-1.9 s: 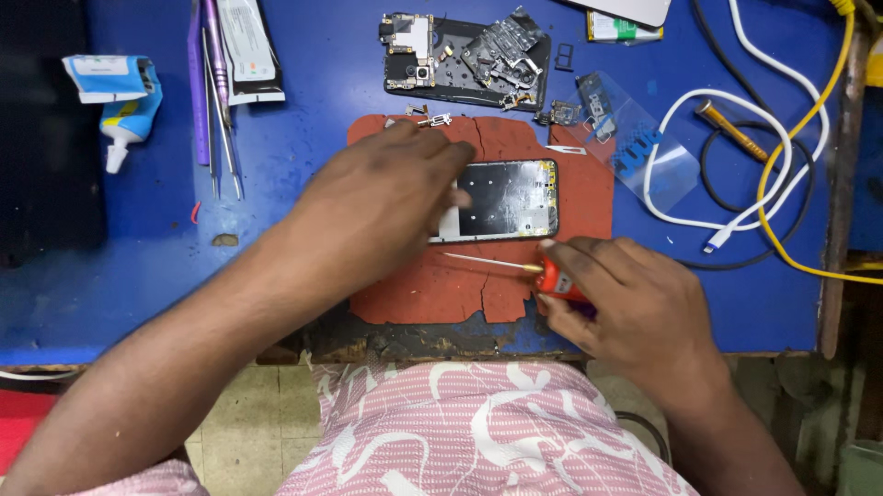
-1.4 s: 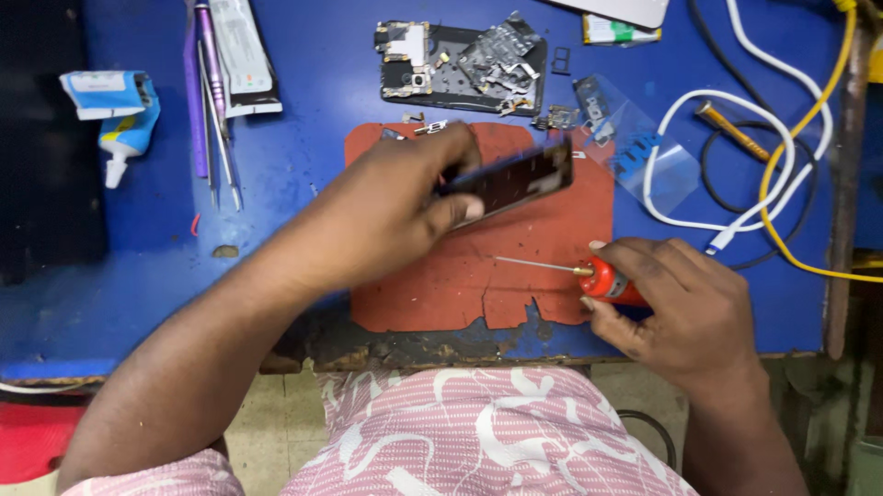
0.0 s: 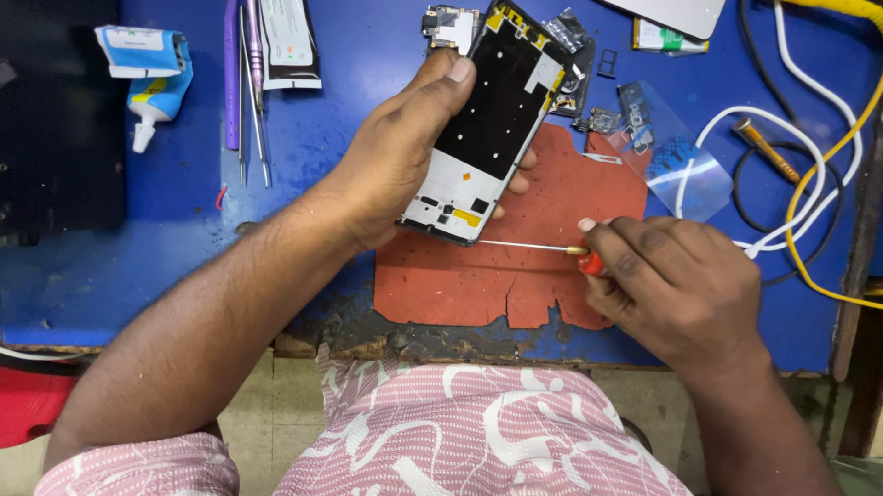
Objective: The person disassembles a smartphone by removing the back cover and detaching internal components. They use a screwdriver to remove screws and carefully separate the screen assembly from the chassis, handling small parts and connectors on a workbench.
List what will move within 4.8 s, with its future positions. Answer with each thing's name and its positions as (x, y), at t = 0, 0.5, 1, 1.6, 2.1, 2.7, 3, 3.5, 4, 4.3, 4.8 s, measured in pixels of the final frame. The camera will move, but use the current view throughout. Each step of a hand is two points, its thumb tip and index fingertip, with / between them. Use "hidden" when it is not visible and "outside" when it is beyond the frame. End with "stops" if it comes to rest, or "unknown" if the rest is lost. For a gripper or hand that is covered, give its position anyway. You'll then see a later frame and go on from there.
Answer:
black and silver phone chassis: (481, 124) (492, 130) (480, 118) (469, 99) (467, 96) (455, 96) (435, 90) (407, 63) (489, 73) (515, 79) (522, 68)
red rotary tool with thin metal shaft: (595, 262) (604, 255) (590, 264) (580, 261) (559, 258) (538, 260) (529, 261) (558, 261) (653, 258) (647, 263) (642, 264)
left hand: (459, 69)/(507, 87) (468, 69)/(514, 95) (441, 54)/(499, 69) (401, 35)/(490, 40) (396, 37)/(483, 35) (372, 37)/(471, 24) (351, 29)/(483, 47) (311, 31)/(438, 23) (461, 162)/outside (492, 181)/outside (504, 173)/outside
right hand: (587, 257)/(590, 228) (601, 249)/(604, 220) (584, 263)/(590, 230) (572, 264)/(577, 226) (554, 257)/(556, 220) (530, 259)/(534, 222) (523, 264)/(525, 221) (535, 275)/(550, 218) (630, 267)/(660, 214) (627, 267)/(653, 218) (624, 275)/(652, 226)

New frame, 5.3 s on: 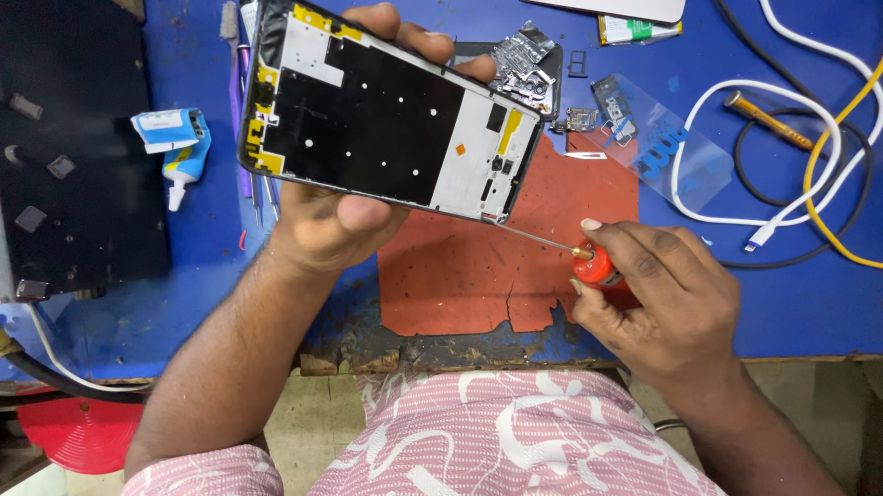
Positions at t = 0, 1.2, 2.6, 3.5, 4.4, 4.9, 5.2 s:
black and silver phone chassis: (386, 116) (389, 118) (392, 127) (414, 151) (451, 174) (427, 161) (413, 140)
red rotary tool with thin metal shaft: (596, 266) (575, 263) (550, 267) (530, 264) (520, 272) (523, 279) (525, 282)
left hand: (381, 212)/(380, 19) (384, 210)/(387, 30) (377, 228)/(391, 37) (391, 264)/(416, 87) (464, 279)/(440, 103) (482, 221)/(401, 110) (474, 193)/(375, 100)
right hand: (583, 274)/(595, 225) (563, 271)/(572, 221) (539, 271)/(541, 215) (524, 273)/(524, 219) (519, 283)/(515, 224) (518, 289)/(517, 233) (517, 297)/(519, 240)

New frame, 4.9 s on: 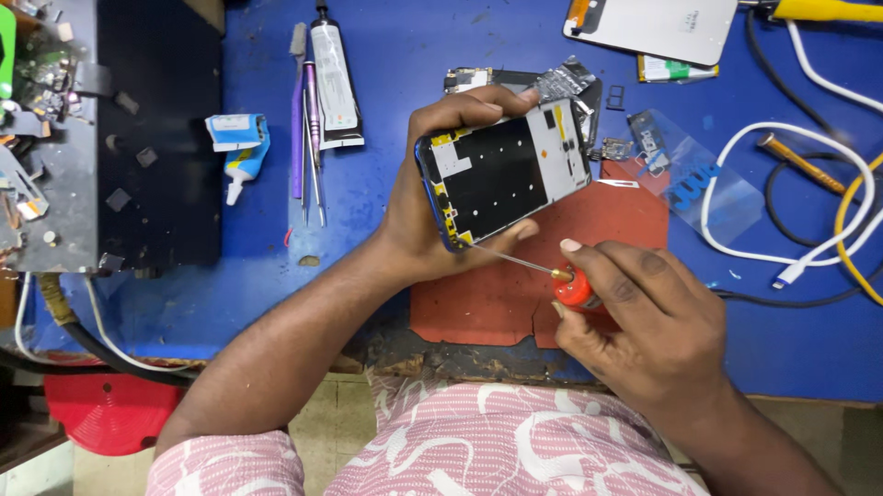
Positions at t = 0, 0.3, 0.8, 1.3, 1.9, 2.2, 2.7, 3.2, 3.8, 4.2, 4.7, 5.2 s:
black and silver phone chassis: (502, 172) (491, 153) (463, 136) (456, 132) (463, 133) (528, 190) (495, 224) (490, 235) (487, 234) (485, 239) (473, 261) (467, 264)
red rotary tool with thin metal shaft: (575, 288) (577, 292) (568, 309) (564, 312) (597, 289) (761, 229) (723, 112) (703, 155) (679, 169) (686, 171) (691, 193) (686, 191)
left hand: (544, 231)/(487, 126) (537, 205)/(467, 116) (524, 174)/(435, 128) (519, 158)/(430, 139) (530, 168)/(443, 123) (524, 248)/(501, 66) (481, 201)/(553, 124) (487, 195)/(543, 149) (489, 189)/(549, 153) (494, 194)/(551, 166) (512, 234)/(550, 214) (507, 241)/(551, 221)
right hand: (568, 298)/(576, 244) (566, 306)/(575, 251) (552, 325)/(560, 268) (543, 330)/(551, 269) (575, 310)/(589, 247) (743, 242)/(767, 185) (690, 138)/(714, 65) (679, 172)/(693, 116) (686, 178)/(671, 124) (700, 178)/(681, 130) (695, 191)/(679, 162) (691, 192)/(671, 161)

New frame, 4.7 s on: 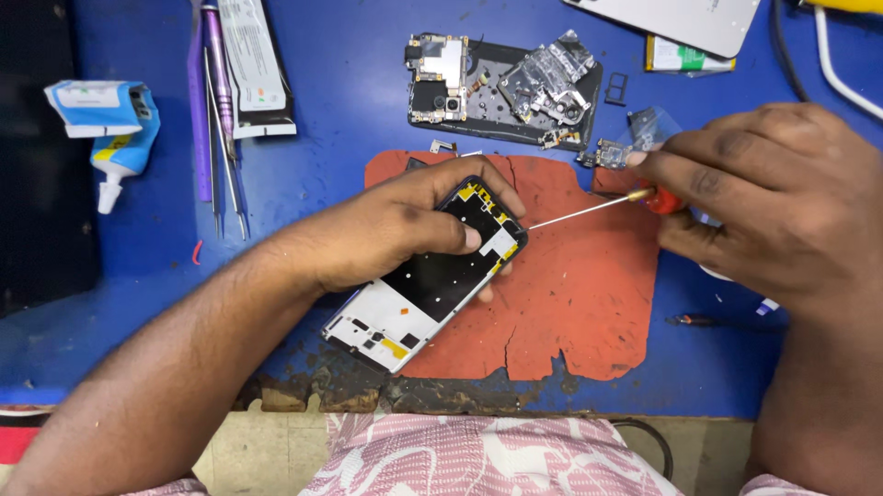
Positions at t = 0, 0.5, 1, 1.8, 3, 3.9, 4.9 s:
red rotary tool with thin metal shaft: (665, 200) (660, 197) (655, 203) (658, 204) (658, 209) (681, 193) (686, 228)
left hand: (470, 246)/(512, 220) (464, 254)/(513, 229) (463, 260)/(512, 234) (465, 251)/(510, 228) (461, 252)/(510, 230) (464, 249)/(509, 215) (478, 220)/(478, 188)
right hand: (668, 196)/(656, 166) (664, 197)/(647, 164) (654, 206)/(634, 167) (664, 205)/(636, 170) (673, 203)/(644, 172) (674, 210)/(660, 154) (653, 260)/(660, 181)

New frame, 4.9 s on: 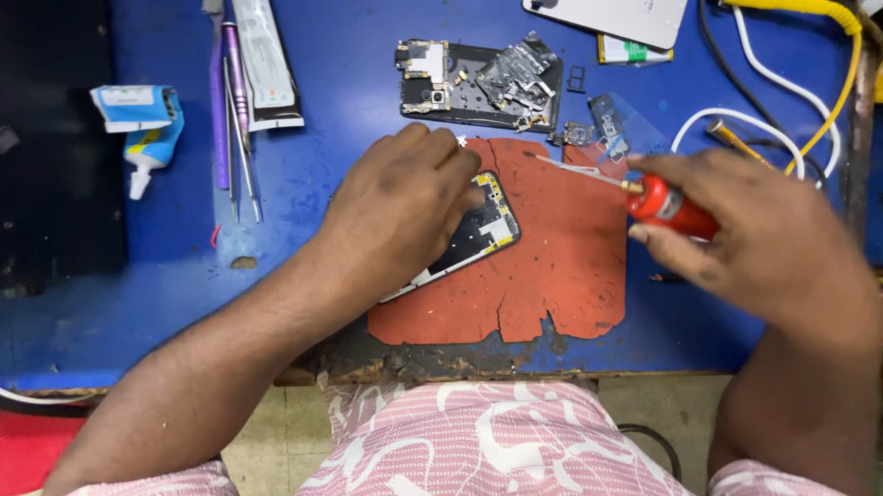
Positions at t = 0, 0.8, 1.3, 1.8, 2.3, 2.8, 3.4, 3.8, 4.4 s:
black and silver phone chassis: (433, 240) (496, 227) (496, 227) (496, 227) (496, 227) (496, 227) (452, 225) (473, 237) (471, 238)
red rotary tool with thin metal shaft: (665, 205) (564, 297) (570, 289) (551, 292) (568, 292) (672, 254) (633, 250) (619, 256) (625, 257)
left hand: (473, 201)/(473, 169) (440, 170)/(432, 161) (466, 228)/(486, 201) (461, 230)/(449, 214) (385, 154)/(381, 140) (374, 139)/(382, 121) (447, 282)/(443, 203) (444, 285)/(472, 216) (444, 288)/(475, 217)
right hand: (635, 236)/(640, 162) (552, 330)/(552, 275) (548, 312)/(553, 252) (524, 310)/(538, 255) (541, 307)/(553, 257) (634, 264)/(660, 209) (618, 271)/(626, 206) (618, 265)/(610, 213) (619, 271)/(619, 217)

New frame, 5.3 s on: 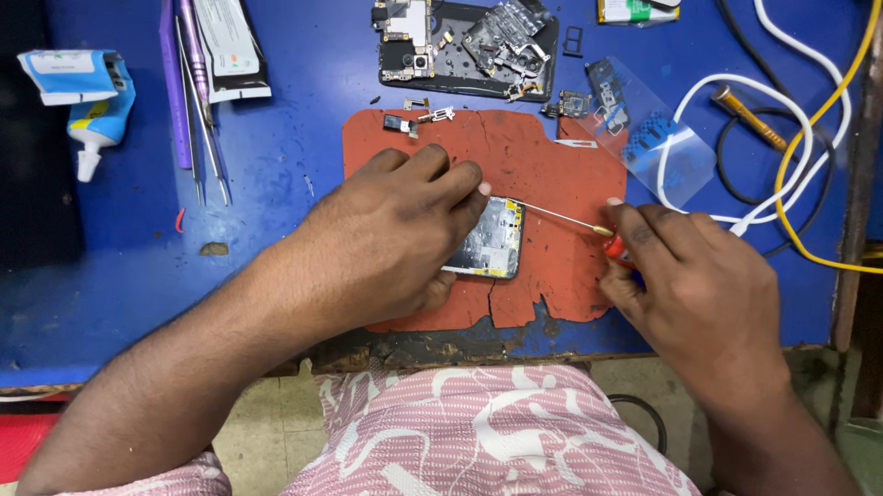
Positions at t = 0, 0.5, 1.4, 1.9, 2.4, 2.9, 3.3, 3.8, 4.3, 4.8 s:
black and silver phone chassis: (459, 234) (472, 237) (460, 229) (448, 225) (447, 223) (449, 221) (446, 221) (439, 216) (426, 219) (428, 218)
red rotary tool with thin metal shaft: (618, 248) (612, 241) (619, 246) (608, 246) (605, 241) (572, 234) (606, 243) (585, 232) (543, 226) (502, 220)
left hand: (436, 278)/(467, 200) (437, 272)/(457, 227) (444, 262)/(447, 233) (440, 251)/(475, 205) (440, 265)/(479, 210) (439, 271)/(480, 214) (438, 272)/(484, 213) (443, 270)/(484, 211) (443, 284)/(486, 215) (437, 291)/(482, 218)
right hand: (611, 270)/(614, 206) (611, 263)/(612, 198) (616, 267)/(611, 203) (604, 268)/(603, 203) (602, 264)/(600, 200) (574, 258)/(568, 191) (602, 267)/(600, 200) (586, 255)/(581, 191) (543, 252)/(542, 178) (505, 252)/(505, 177)

